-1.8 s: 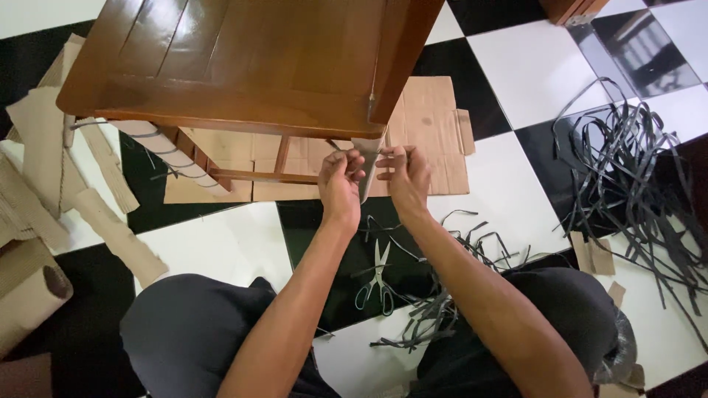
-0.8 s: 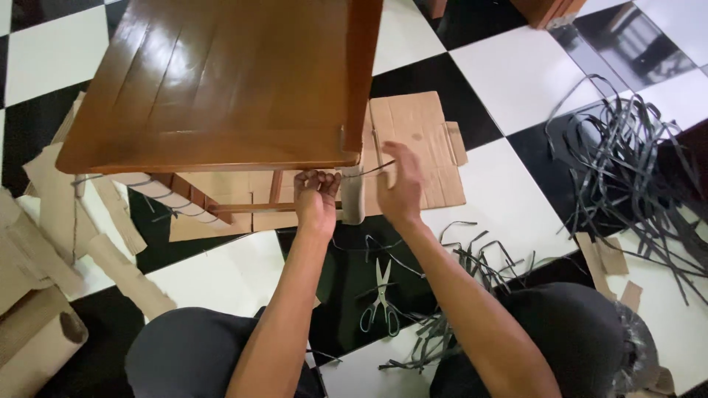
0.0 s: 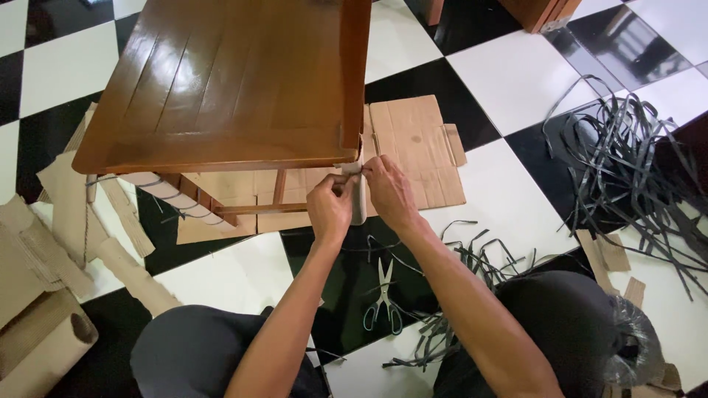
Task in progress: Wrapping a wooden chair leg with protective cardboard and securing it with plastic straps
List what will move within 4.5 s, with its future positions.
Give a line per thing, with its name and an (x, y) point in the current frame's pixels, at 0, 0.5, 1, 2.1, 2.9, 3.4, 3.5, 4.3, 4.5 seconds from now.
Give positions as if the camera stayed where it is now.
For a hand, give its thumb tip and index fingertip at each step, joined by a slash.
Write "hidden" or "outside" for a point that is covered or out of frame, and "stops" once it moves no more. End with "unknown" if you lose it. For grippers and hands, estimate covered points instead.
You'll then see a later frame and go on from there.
left hand: (351, 179)/(349, 184) (346, 179)/(344, 187) (356, 183)/(352, 181) (352, 183)/(356, 187) (347, 176)/(348, 184) (343, 181)/(342, 173) (346, 181)/(347, 174) (342, 178)/(339, 176) (333, 179)/(334, 178)
right hand: (365, 172)/(367, 172) (365, 177)/(365, 179) (355, 193)/(352, 191) (352, 177)/(351, 179) (349, 183)/(345, 176) (350, 176)/(352, 177) (351, 176)/(352, 178) (379, 174)/(373, 179) (396, 188)/(395, 194)

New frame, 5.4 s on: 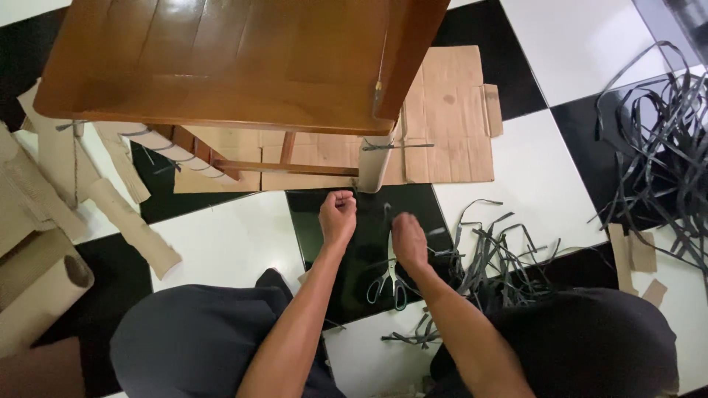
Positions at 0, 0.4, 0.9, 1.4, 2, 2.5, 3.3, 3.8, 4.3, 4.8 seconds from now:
black plastic strap: (389, 227) (385, 162) (368, 159) (366, 159) (363, 195) (367, 198) (373, 182) (361, 179) (364, 180) (371, 176)
left hand: (351, 202)/(351, 197) (371, 172)/(364, 149) (356, 162)/(359, 144) (359, 145)/(360, 150) (356, 185)/(357, 188) (362, 201)/(365, 200) (364, 174)/(376, 165) (357, 170)/(361, 171) (358, 170)/(357, 168) (370, 165)/(369, 178)
right hand: (399, 224)/(400, 224) (404, 160)/(403, 148) (371, 163)/(382, 143) (372, 163)/(387, 151) (374, 183)/(376, 188) (376, 181)/(375, 178) (375, 185)/(365, 181) (374, 182)/(361, 177) (368, 175)/(366, 178) (375, 176)/(374, 181)

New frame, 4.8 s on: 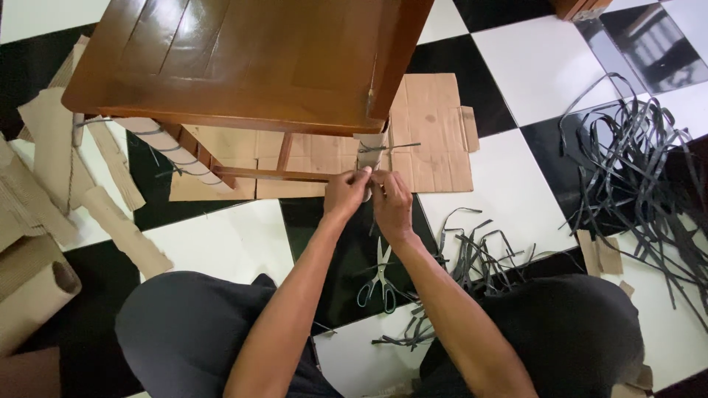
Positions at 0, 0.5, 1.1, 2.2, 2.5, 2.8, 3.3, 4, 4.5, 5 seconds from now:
left hand: (367, 173)/(366, 186) (350, 170)/(353, 169) (338, 171)/(341, 173) (371, 175)/(370, 178) (374, 177)/(372, 176) (371, 176)/(372, 176) (371, 180)/(367, 179) stops
right hand: (373, 180)/(372, 184) (402, 169)/(401, 173) (394, 176)/(396, 162) (380, 184)/(375, 191) (373, 187)/(371, 189) (377, 187)/(376, 175) (379, 181)/(379, 180) (374, 182)/(370, 178) (379, 176)/(375, 179) (382, 172)/(379, 179)

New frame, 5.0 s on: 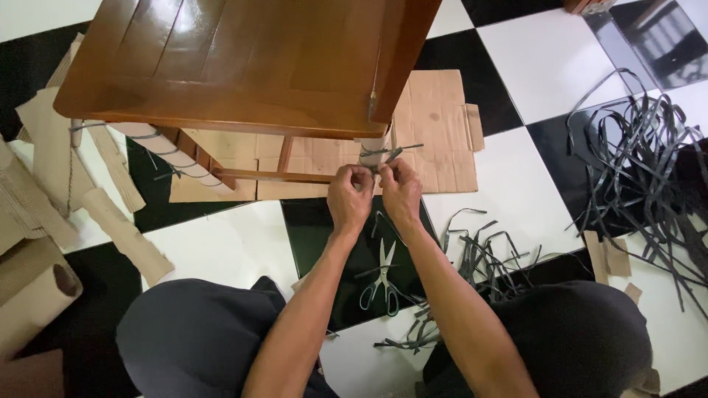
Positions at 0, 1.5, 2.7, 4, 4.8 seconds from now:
black plastic strap: (381, 219) hidden (362, 197) (366, 185) (371, 183)
left hand: (368, 173)/(365, 174) (340, 173)/(342, 164) (344, 195)/(349, 200) (360, 187)/(358, 187) (349, 182)/(354, 185)
right hand: (383, 167)/(380, 174) (403, 189)/(403, 185) (379, 194)/(372, 188) (370, 192)/(368, 192) (395, 178)/(390, 184)

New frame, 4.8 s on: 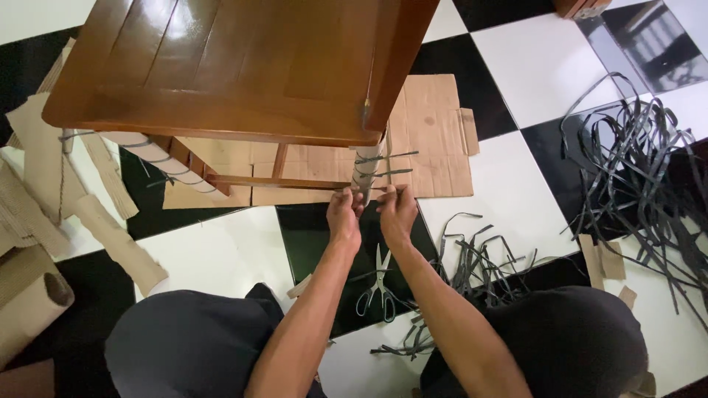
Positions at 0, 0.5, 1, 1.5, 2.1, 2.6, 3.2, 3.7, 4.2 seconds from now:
black plastic strap: (368, 189) (371, 191) (362, 191) (367, 198) (364, 205) (368, 206) (366, 198) (364, 197) (363, 192)
left hand: (346, 188)/(351, 191) (336, 189)/(344, 192) (336, 188)/(343, 195) (362, 197)/(362, 198) (368, 196)/(366, 197) (365, 195)/(363, 197) (363, 196)/(362, 201) (360, 198)/(360, 205) (362, 199)/(361, 194)
right hand: (393, 184)/(387, 191) (397, 184)/(393, 190) (378, 190)/(381, 180) (375, 196)/(373, 201) (368, 204)/(367, 212) (361, 208)/(361, 212) (371, 198)/(366, 201) (367, 191)/(370, 201) (369, 191)/(370, 200)

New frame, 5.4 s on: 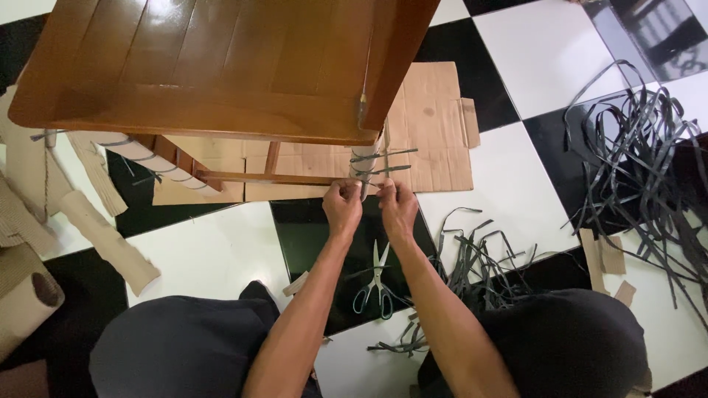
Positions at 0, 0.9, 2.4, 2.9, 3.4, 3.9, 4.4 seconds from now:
short thin black plastic strap: (166, 358) (166, 358) (166, 358) (166, 358) (166, 358) (190, 314) (220, 261)
left hand: (358, 185)/(355, 187) (353, 236)/(352, 236) unknown
right hand: (390, 181)/(380, 188) (362, 270)/(365, 267) unknown

